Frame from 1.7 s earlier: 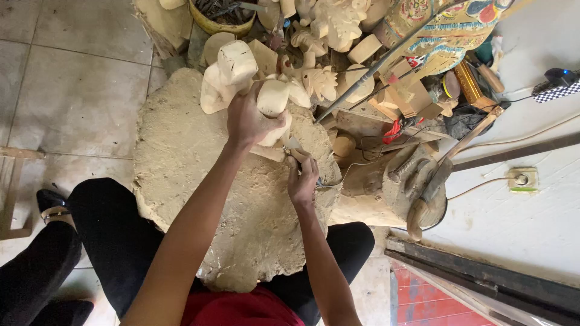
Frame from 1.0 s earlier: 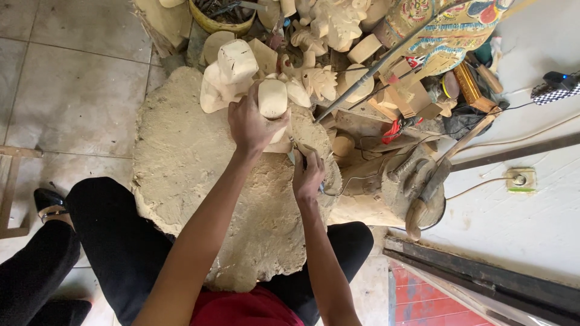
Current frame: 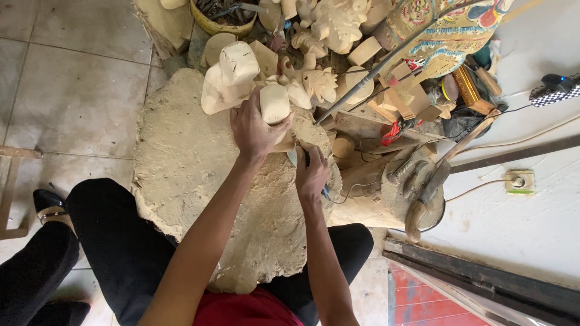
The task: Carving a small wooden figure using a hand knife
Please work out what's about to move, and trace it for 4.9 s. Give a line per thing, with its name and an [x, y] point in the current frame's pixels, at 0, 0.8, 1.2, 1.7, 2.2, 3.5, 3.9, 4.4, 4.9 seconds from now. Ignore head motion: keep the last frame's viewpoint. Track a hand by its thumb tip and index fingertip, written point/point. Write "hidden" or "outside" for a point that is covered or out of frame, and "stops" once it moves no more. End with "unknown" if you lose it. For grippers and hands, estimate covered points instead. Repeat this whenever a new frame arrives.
black corded rotary carving tool: [306, 159] [311, 160] [316, 162] [311, 164] [312, 167] [304, 171] [301, 173] [302, 171] [306, 171]
left hand: [290, 116]/[263, 88] [290, 111]/[261, 86] [295, 111]/[269, 94] [296, 143]/[272, 90] [279, 155]/[289, 120] [279, 153]/[284, 120] stops
right hand: [298, 146]/[300, 145] [303, 148]/[304, 145] [308, 150]/[310, 146] [303, 152]/[305, 147] [303, 153]/[305, 151] [295, 157]/[295, 159] [291, 160]/[292, 160] [294, 159]/[295, 160] [299, 158]/[301, 157]

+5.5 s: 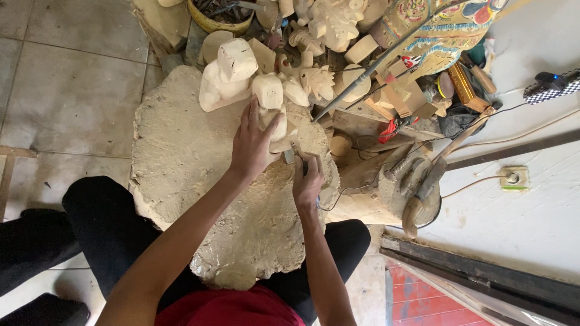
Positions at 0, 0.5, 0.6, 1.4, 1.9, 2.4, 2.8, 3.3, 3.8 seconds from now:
right hand: [296, 155]/[298, 155] [296, 155]/[299, 153] [301, 155]/[303, 152] [298, 153]/[300, 151] [292, 156]/[294, 153] [281, 159]/[283, 157] [302, 154]/[303, 153] [290, 159]/[291, 157] [300, 156]/[302, 154]

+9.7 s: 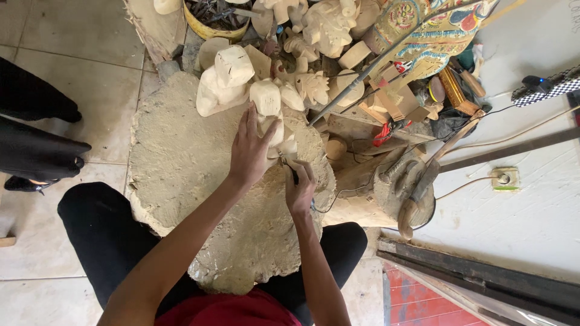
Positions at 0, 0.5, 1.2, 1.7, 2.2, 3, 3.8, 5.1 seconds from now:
black corded rotary carving tool: [295, 177] [306, 167] [304, 166] [303, 168] [298, 172] [299, 173] [293, 175] [298, 170]
right hand: [286, 165]/[287, 161] [298, 156]/[299, 153] [296, 155]/[297, 152] [293, 156]/[294, 155] [289, 161]/[289, 160] [290, 161]/[290, 159] [280, 163]/[281, 160] [285, 161]/[287, 158]

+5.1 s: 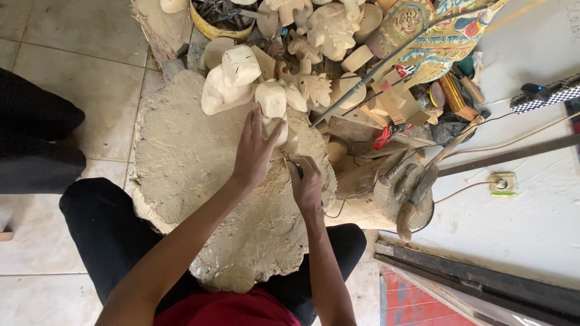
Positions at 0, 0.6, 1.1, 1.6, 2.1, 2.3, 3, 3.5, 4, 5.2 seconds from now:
black corded rotary carving tool: [300, 171] [303, 169] [304, 170] [311, 168] [309, 169] [307, 170] [299, 174] [294, 175] [292, 176] [307, 168]
right hand: [288, 162]/[289, 158] [291, 158]/[293, 155] [292, 159]/[293, 156] [303, 156]/[304, 154] [301, 157]/[302, 154] [299, 158]/[300, 156] [288, 163]/[289, 160] [283, 164]/[284, 161] [281, 164]/[283, 161] [300, 156]/[301, 153]

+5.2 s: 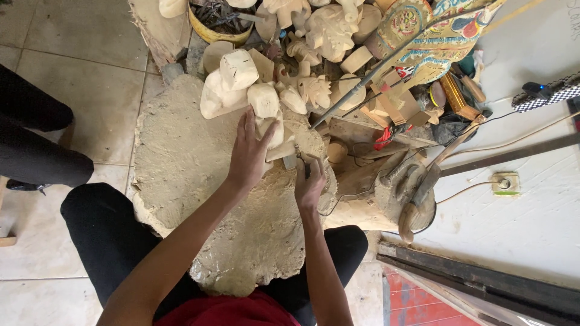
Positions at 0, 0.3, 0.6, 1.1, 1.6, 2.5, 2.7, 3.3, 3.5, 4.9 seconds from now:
black corded rotary carving tool: [306, 169] [306, 169] [298, 174] [293, 174] [299, 169] [311, 168] [311, 167] [310, 162] [312, 161] [293, 169]
left hand: [267, 159]/[275, 122] [267, 158]/[275, 122] [268, 159]/[276, 121] [267, 158]/[276, 120] [268, 159]/[277, 119] [268, 159]/[274, 112] [267, 159]/[273, 110] [265, 158]/[269, 109] [264, 158]/[268, 108] [261, 150]/[277, 115]
right hand: [300, 157]/[301, 154] [300, 157]/[301, 153] [289, 163]/[290, 160] [285, 176]/[290, 164] [297, 174]/[297, 160] [305, 182]/[314, 149] [309, 187]/[314, 153] [306, 185]/[316, 153] [307, 185]/[320, 152] [288, 176]/[295, 164]

